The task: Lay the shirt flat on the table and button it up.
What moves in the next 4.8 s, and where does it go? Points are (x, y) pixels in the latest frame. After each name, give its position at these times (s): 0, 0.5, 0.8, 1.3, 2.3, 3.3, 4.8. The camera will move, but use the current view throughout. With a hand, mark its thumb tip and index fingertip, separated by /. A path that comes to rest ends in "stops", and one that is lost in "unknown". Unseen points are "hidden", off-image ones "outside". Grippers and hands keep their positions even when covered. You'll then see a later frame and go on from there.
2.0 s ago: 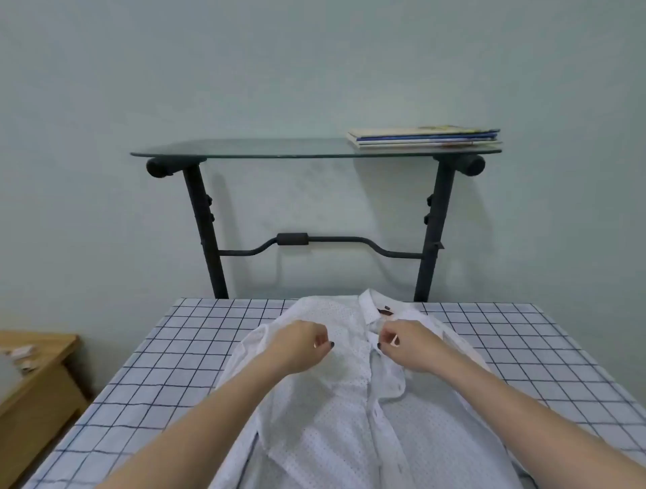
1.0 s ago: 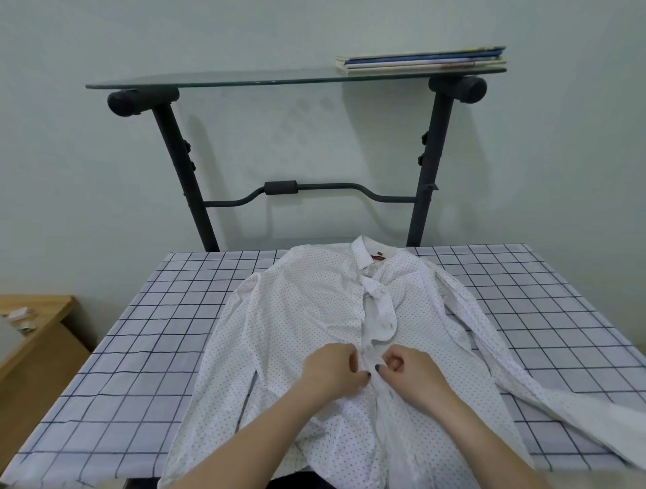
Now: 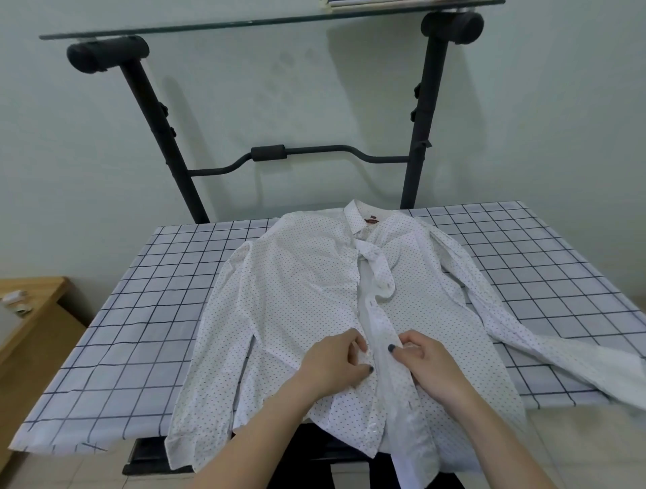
left hand: (370, 366)/(367, 350) (375, 346)/(371, 351) (367, 348)/(368, 354) (369, 349)/(372, 355) (375, 336)/(373, 355) (362, 350)/(371, 353) (382, 420)/(381, 411)
right hand: (388, 346)/(385, 350) (378, 351)/(382, 357) (382, 351)/(386, 350) (375, 351)/(374, 351) (381, 361)/(369, 350) (369, 358)/(371, 358) (388, 421)/(401, 425)

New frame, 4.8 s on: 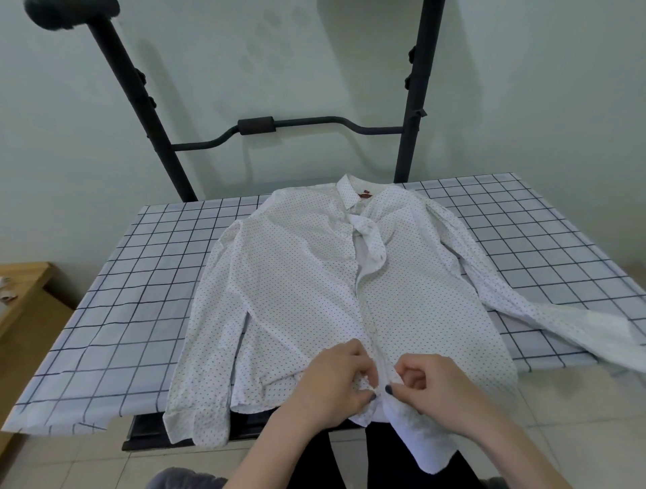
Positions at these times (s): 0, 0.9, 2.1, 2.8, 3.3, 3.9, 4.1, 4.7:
left hand: (380, 387)/(378, 379) (372, 380)/(374, 383) (365, 370)/(365, 379) (374, 404)/(383, 416) (351, 297)/(356, 285) (358, 310)/(362, 309) (361, 310)/(365, 312) (362, 311)/(366, 314)
right hand: (385, 388)/(398, 391) (380, 388)/(380, 389) (372, 381)/(371, 389) (354, 327)/(370, 310) (378, 303)/(378, 304) (381, 311)/(380, 310) (377, 310)/(378, 311) (374, 314)/(369, 310)

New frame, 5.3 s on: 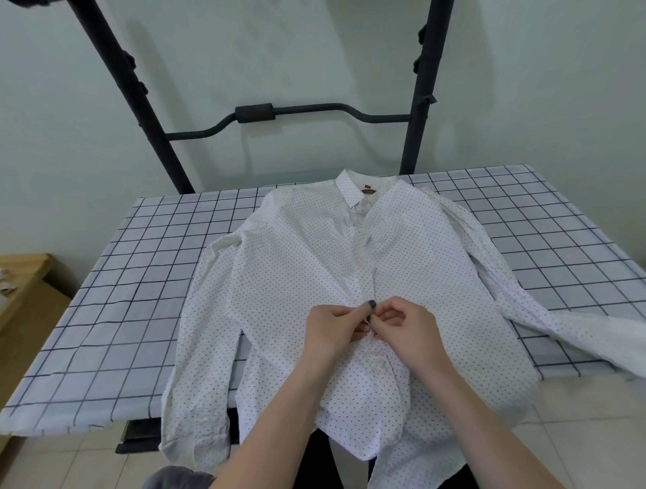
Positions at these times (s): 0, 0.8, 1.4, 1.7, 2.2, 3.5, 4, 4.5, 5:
left hand: (371, 303)/(372, 316) (364, 309)/(369, 307) (354, 260)/(358, 259) (357, 274)/(365, 278) (351, 278)/(362, 276) (357, 280)/(363, 276) (353, 280)/(356, 275) (361, 277)/(376, 259) (354, 251)/(358, 250)
right hand: (368, 318)/(371, 318) (376, 309)/(373, 308) (396, 263)/(396, 265) (391, 263)/(389, 260) (364, 274)/(366, 277) (366, 281)/(365, 281) (362, 281)/(363, 281) (374, 257)/(381, 255) (383, 251)/(382, 250)

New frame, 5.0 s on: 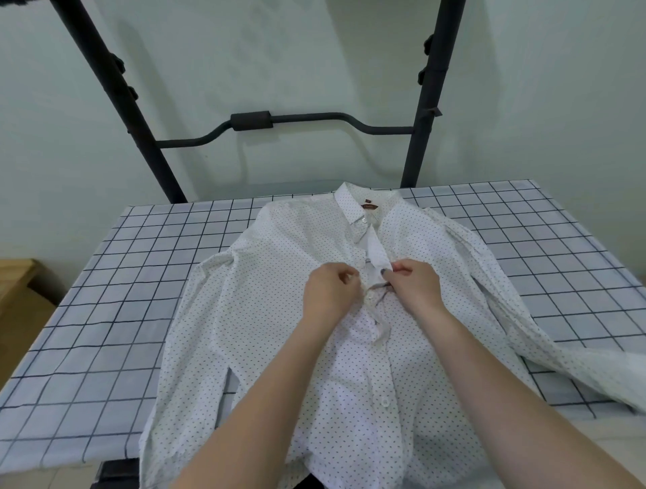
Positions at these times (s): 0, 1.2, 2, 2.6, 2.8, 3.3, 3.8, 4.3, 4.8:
left hand: (353, 273)/(357, 271) (354, 272)/(358, 271) (353, 271)/(357, 270) (350, 271)/(355, 269) (352, 268)/(356, 269) (347, 267)/(354, 270) (358, 265)/(362, 257) (349, 238)/(354, 235) (348, 244)/(352, 241)
right hand: (383, 272)/(382, 271) (366, 265)/(367, 264) (367, 268)/(360, 268) (369, 263)/(361, 265) (361, 268)/(361, 266) (358, 271)/(358, 272) (371, 241)/(371, 239) (382, 248)/(394, 235) (385, 235)/(385, 234)

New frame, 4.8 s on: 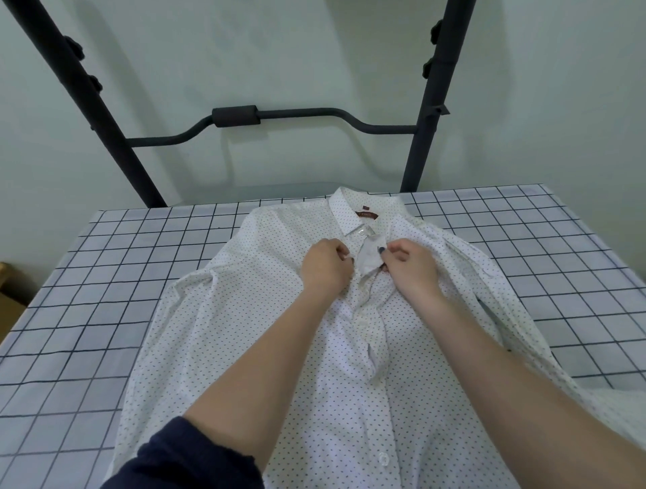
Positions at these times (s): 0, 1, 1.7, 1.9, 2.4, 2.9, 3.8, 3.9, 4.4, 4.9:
white polka-dot shirt: (355, 358) (356, 356) (357, 356) (357, 356) (355, 354) (356, 355) (360, 372) (360, 376) (356, 408) (357, 413)
left hand: (343, 258)/(347, 254) (350, 256)/(352, 257) (353, 251)/(356, 257) (349, 252)/(356, 255) (363, 255)/(375, 252) (354, 232)/(365, 216) (361, 269)/(358, 275) (363, 282)/(359, 288) (347, 341)/(350, 346) (343, 344)/(354, 354)
right hand: (384, 248)/(384, 248) (366, 248)/(361, 262) (359, 256)/(357, 256) (363, 257)/(359, 257) (366, 230)/(372, 217) (378, 234)/(377, 232) (373, 263)/(370, 256) (371, 277)/(368, 266) (364, 334)/(362, 332) (366, 349)/(362, 345)

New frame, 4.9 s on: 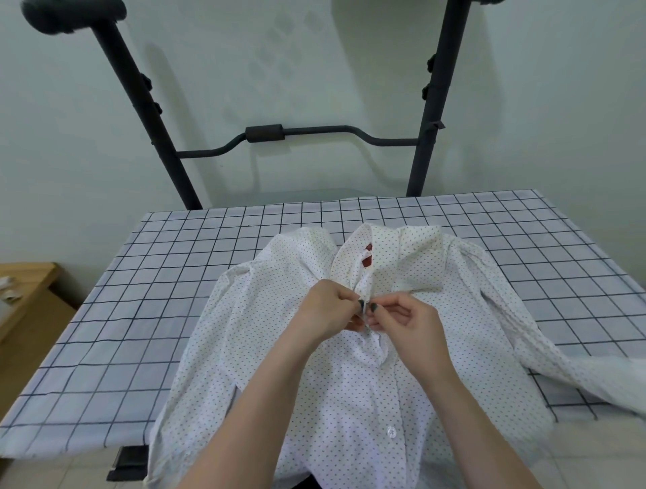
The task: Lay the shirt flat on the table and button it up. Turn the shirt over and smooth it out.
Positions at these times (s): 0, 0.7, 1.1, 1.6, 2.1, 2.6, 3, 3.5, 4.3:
white polka-dot shirt: (366, 360) (366, 360) (366, 361) (368, 344) (375, 340) (380, 343) (373, 342) (374, 347) (362, 347)
left hand: (356, 308)/(365, 316) (381, 306)/(377, 327) (367, 293)/(361, 312) (339, 216)/(349, 221) (371, 232)/(358, 208) (449, 311)/(445, 288) (441, 327)/(439, 308) (413, 331)/(412, 327) (315, 372)/(343, 348)
right hand: (374, 310)/(371, 305) (362, 311)/(366, 312) (372, 306)/(366, 306) (438, 283)/(435, 266) (502, 316)/(513, 288) (452, 273)/(455, 217) (486, 311)/(486, 328) (481, 269)/(470, 254) (341, 378)/(338, 371)

